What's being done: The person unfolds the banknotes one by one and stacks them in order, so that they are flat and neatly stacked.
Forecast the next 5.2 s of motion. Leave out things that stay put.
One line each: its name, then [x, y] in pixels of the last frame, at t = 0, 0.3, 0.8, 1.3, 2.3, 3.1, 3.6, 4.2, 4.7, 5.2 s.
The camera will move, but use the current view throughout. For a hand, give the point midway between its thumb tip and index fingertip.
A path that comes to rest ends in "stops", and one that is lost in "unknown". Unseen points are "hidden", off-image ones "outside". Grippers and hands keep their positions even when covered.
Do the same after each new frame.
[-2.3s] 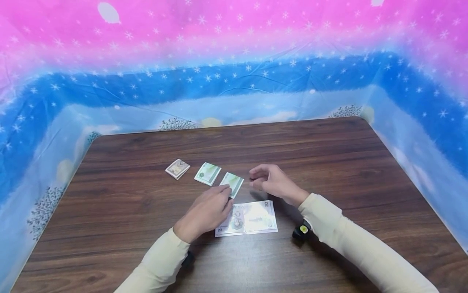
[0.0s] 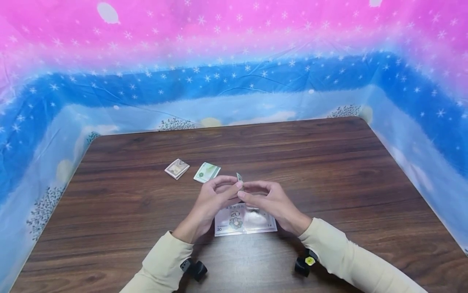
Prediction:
green banknote: [240, 181] [242, 183] [247, 191] [246, 206] [245, 216] stops
green banknote: [207, 173] [207, 173] [207, 173] [207, 173] [208, 172] [237, 178] [243, 180] stops
left hand: [236, 181] [235, 182] [225, 185] [225, 198] [210, 182] [229, 193] [235, 188] [227, 177] [234, 174] [232, 174]
right hand: [236, 187] [238, 188] [249, 188] [255, 195] [253, 187] [245, 172] [245, 174] [246, 176] [237, 180] [241, 180]

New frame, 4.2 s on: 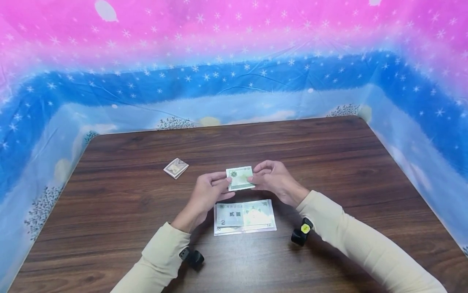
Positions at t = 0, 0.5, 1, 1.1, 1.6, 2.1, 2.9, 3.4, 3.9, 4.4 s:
green banknote: [240, 178] [239, 175] [240, 178] [241, 179] [243, 183] [243, 206] [243, 212] stops
small brown banknote: [175, 168] [175, 168] [175, 168] [175, 168] [175, 168] [175, 168] [175, 168] [176, 166] [209, 170] [238, 175]
left hand: [227, 176] [233, 173] [231, 173] [228, 173] [224, 180] [225, 200] [218, 189] [185, 172] [213, 179] [238, 182]
right hand: [246, 175] [236, 179] [240, 179] [243, 178] [249, 181] [254, 196] [256, 197] [257, 178] [253, 171] [246, 169]

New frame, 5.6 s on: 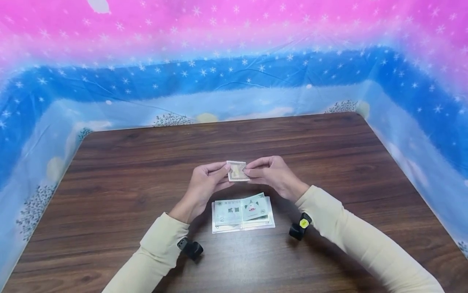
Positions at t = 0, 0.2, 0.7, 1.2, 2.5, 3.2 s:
small brown banknote: [238, 171] [235, 172] [238, 174] [241, 178] [241, 211] [242, 212]
left hand: [226, 165] [229, 164] [227, 167] [224, 173] [223, 206] [223, 212]
right hand: [240, 170] [235, 171] [238, 173] [246, 175] [251, 202] [255, 208]

